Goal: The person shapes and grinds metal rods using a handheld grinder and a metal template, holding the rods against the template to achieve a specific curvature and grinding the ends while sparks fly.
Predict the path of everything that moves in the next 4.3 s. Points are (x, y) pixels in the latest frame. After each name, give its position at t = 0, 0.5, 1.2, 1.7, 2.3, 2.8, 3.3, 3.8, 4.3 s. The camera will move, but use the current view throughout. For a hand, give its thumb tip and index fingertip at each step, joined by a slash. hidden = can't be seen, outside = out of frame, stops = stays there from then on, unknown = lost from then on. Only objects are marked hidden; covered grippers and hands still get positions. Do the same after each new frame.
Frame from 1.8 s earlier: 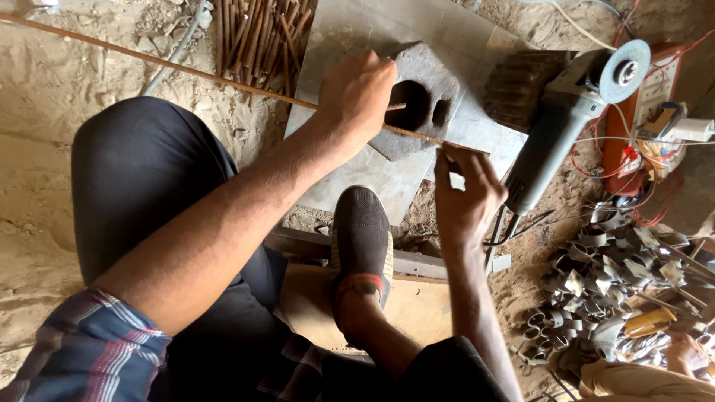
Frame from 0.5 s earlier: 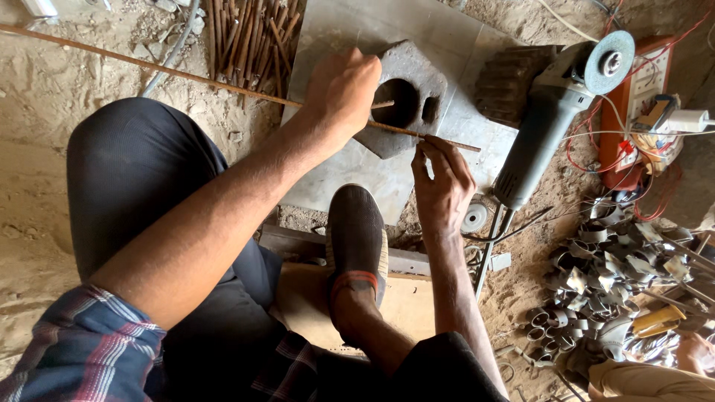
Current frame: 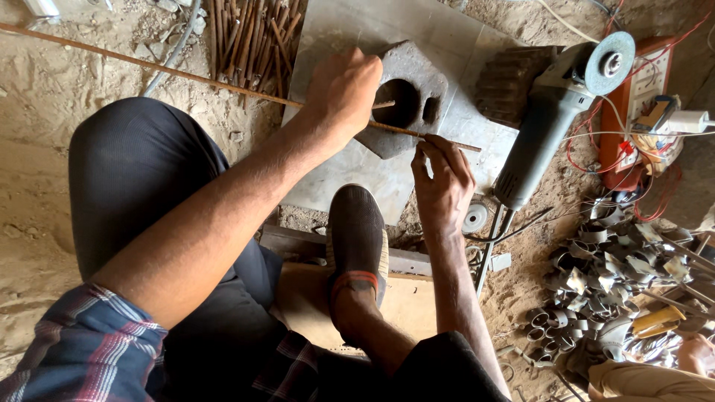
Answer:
long rusty metal rod: (240, 89) (237, 89) (238, 89) (238, 83) (240, 75) (165, 26) (190, 24) (235, 43) (249, 48)
short rusty rod piece: (382, 105) (381, 106) (384, 106) (384, 108) (405, 101) (429, 108) (443, 81) (444, 84) (440, 100)
small white chalk piece: (421, 141) (417, 138) (421, 137) (467, 139) (459, 169) (411, 167) (362, 165) stops
left hand: (362, 87)/(362, 84) (359, 87)/(361, 83) (361, 85)/(364, 84) (364, 94)/(364, 94) (389, 101)/(394, 92) (418, 109)/(426, 98) (440, 91)/(440, 83) (434, 92)/(439, 81) (424, 100)/(435, 88)
right hand: (423, 154)/(424, 145) (427, 140)/(428, 135) (430, 134)/(429, 131) (468, 146)/(471, 140) (459, 174)/(464, 166) (413, 176)/(409, 170) (367, 172)/(361, 174) (368, 169)/(362, 171) (366, 174)/(366, 170)

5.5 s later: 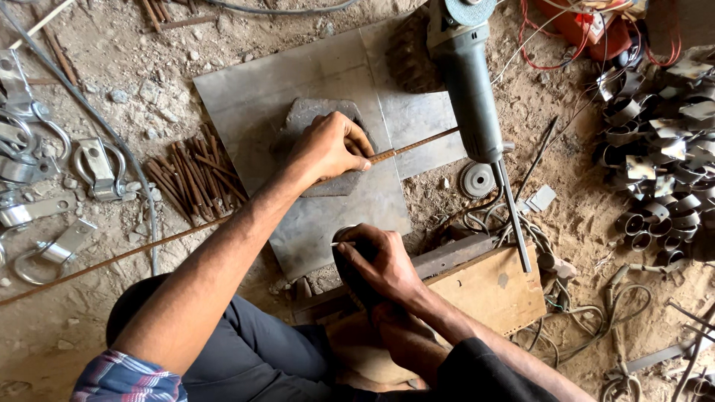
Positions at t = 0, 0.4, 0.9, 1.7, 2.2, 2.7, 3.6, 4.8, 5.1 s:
long rusty metal rod: (226, 219) (227, 219) (224, 221) (224, 221) (219, 219) (223, 223) (225, 226) (219, 231) (211, 228)
short rusty rod piece: (377, 159) (379, 159) (375, 157) (375, 155) (374, 154) (378, 169) (391, 170) (386, 174) (389, 179)
small white chalk piece: (335, 243) (336, 244) (335, 244) (331, 244) (331, 242) (332, 199) hidden hidden hidden
left hand: (368, 168)/(368, 153) (368, 168)/(369, 153) (365, 167)/(368, 151) (365, 165)/(368, 153) (363, 163)/(367, 152) (359, 175)/(366, 166) (366, 167)/(365, 160) (363, 172)/(374, 171) (373, 170)/(379, 168)
right hand: (342, 248)/(344, 241) (342, 248)/(344, 242) (341, 249)/(343, 242) (338, 248)/(340, 242) (339, 246)/(338, 238) (338, 204)/(335, 195) (341, 203)/(337, 193) (341, 209)/(335, 198) (359, 211)/(338, 194)

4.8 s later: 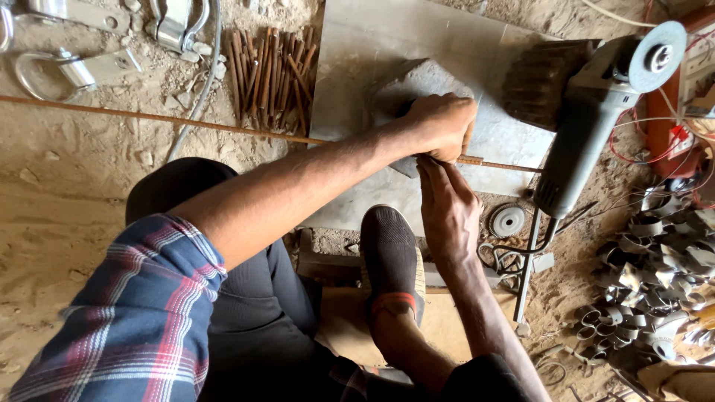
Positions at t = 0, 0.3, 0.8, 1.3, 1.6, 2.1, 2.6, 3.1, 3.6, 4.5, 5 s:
long rusty metal rod: (271, 135) (265, 124) (268, 145) (280, 144) (285, 144) (289, 147) (284, 150) (286, 143) (293, 142) (262, 148) (232, 152)
short rusty rod piece: (466, 160) (466, 166) (466, 175) (469, 176) (470, 176) (471, 176) (470, 172) (462, 159) (461, 157) (461, 166) (467, 170)
small white chalk piece: hidden hidden hidden hidden hidden (370, 226) (378, 223) (437, 178) (421, 175) hidden hidden
left hand: (444, 147)/(456, 151) (452, 150)/(458, 151) (450, 177)/(460, 169) (453, 179)/(463, 170) (454, 178)/(463, 171) (455, 179)/(464, 170) (454, 172)/(464, 162) (443, 162)/(455, 153) (444, 161)/(455, 151) (444, 153)/(449, 150) (445, 157)/(448, 140)
right hand: (422, 172)/(422, 159) (436, 182)/(427, 157) (435, 206)/(434, 169) (431, 210)/(427, 181) (399, 220)/(399, 212) (377, 233)/(376, 225) (383, 229)/(383, 221) (438, 188)/(444, 174) (424, 185)/(426, 172) (420, 180)/(418, 166) (422, 176)/(425, 165)

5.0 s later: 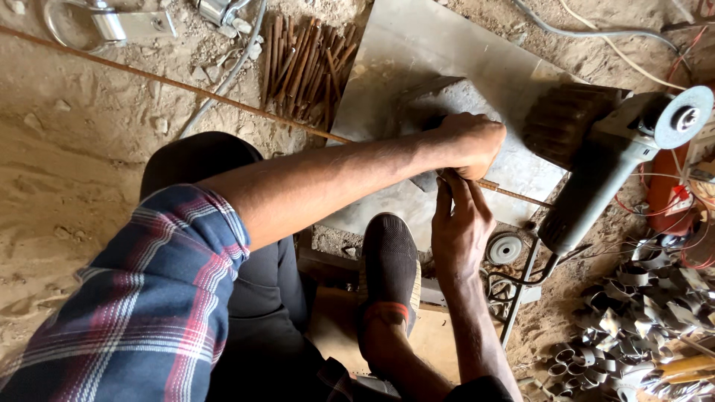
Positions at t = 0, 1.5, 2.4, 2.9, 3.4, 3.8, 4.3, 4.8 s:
long rusty metal rod: (276, 117) (271, 119) (260, 128) (302, 145) (328, 115) (328, 115) (291, 90) (284, 83)
short rusty rod piece: (485, 183) (486, 183) (477, 185) (472, 186) (485, 133) (416, 76) (422, 75) (428, 72)
left hand: (465, 167)/(470, 151) (464, 169)/(472, 150) (472, 209)/(477, 153) (454, 188)/(468, 179) (479, 138)/(487, 133) (417, 93)/(403, 83) (395, 100)/(401, 67) (397, 102)/(405, 67)
right hand: (444, 182)/(448, 171) (439, 184)/(443, 172) (441, 205)/(444, 189) (433, 215)/(433, 194) (427, 227)/(426, 215) (478, 181)/(474, 174) (434, 149)/(433, 141) (432, 145)/(431, 140)

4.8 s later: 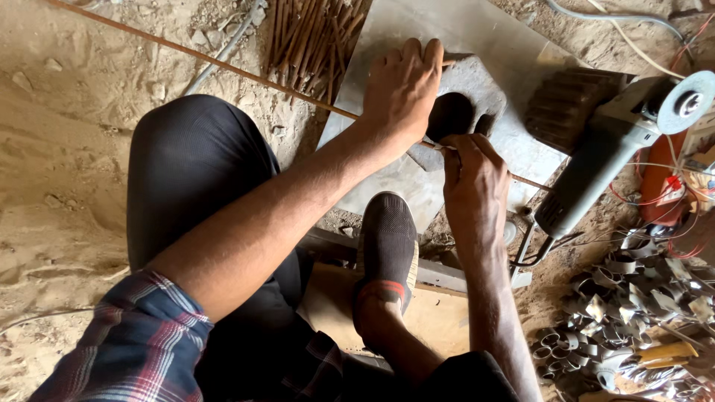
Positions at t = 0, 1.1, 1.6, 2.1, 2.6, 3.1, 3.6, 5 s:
long rusty metal rod: (293, 93) (310, 106) (317, 110) (321, 112) (325, 113) (329, 116) (333, 115) (336, 116)

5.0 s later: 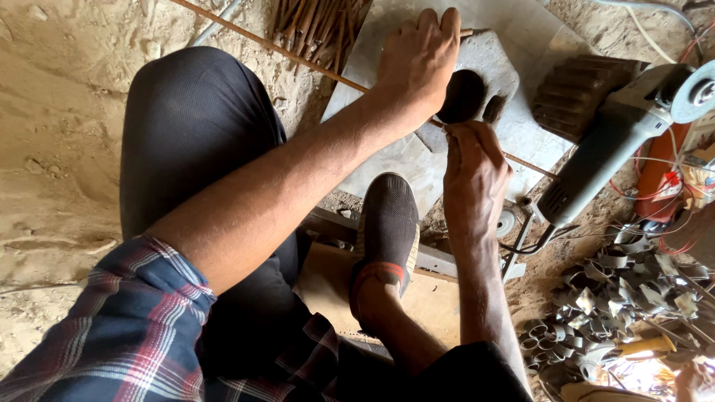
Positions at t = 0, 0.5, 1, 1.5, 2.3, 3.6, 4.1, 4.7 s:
long rusty metal rod: (360, 87) (358, 88) (354, 89) (307, 77) (334, 86) (346, 81) stops
short rusty rod piece: (465, 32) (463, 33) (459, 35) (441, 46) (375, 59) (413, 70) (439, 51) (481, 96)
small white chalk piece: (445, 128) (443, 128) (446, 127) (392, 201) (638, 246) hidden hidden (439, 209)
grey angle grinder: (619, 138) (619, 138) (619, 138) (619, 138) (619, 138) (658, 132) (704, 134) (704, 134)
left hand: (427, 73)/(436, 28) (424, 75)/(435, 29) (422, 74)/(432, 29) (399, 77)/(413, 44) (355, 99)/(351, 71) (395, 96)/(395, 77) (430, 93)/(427, 70) (472, 126)/(483, 112)
right hand: (453, 135)/(453, 128) (451, 133)/(452, 126) (453, 126)/(454, 122) (401, 208)/(403, 199) (649, 252)/(635, 243) (620, 214)/(658, 217) (667, 237)/(707, 255) (406, 233)/(423, 203)

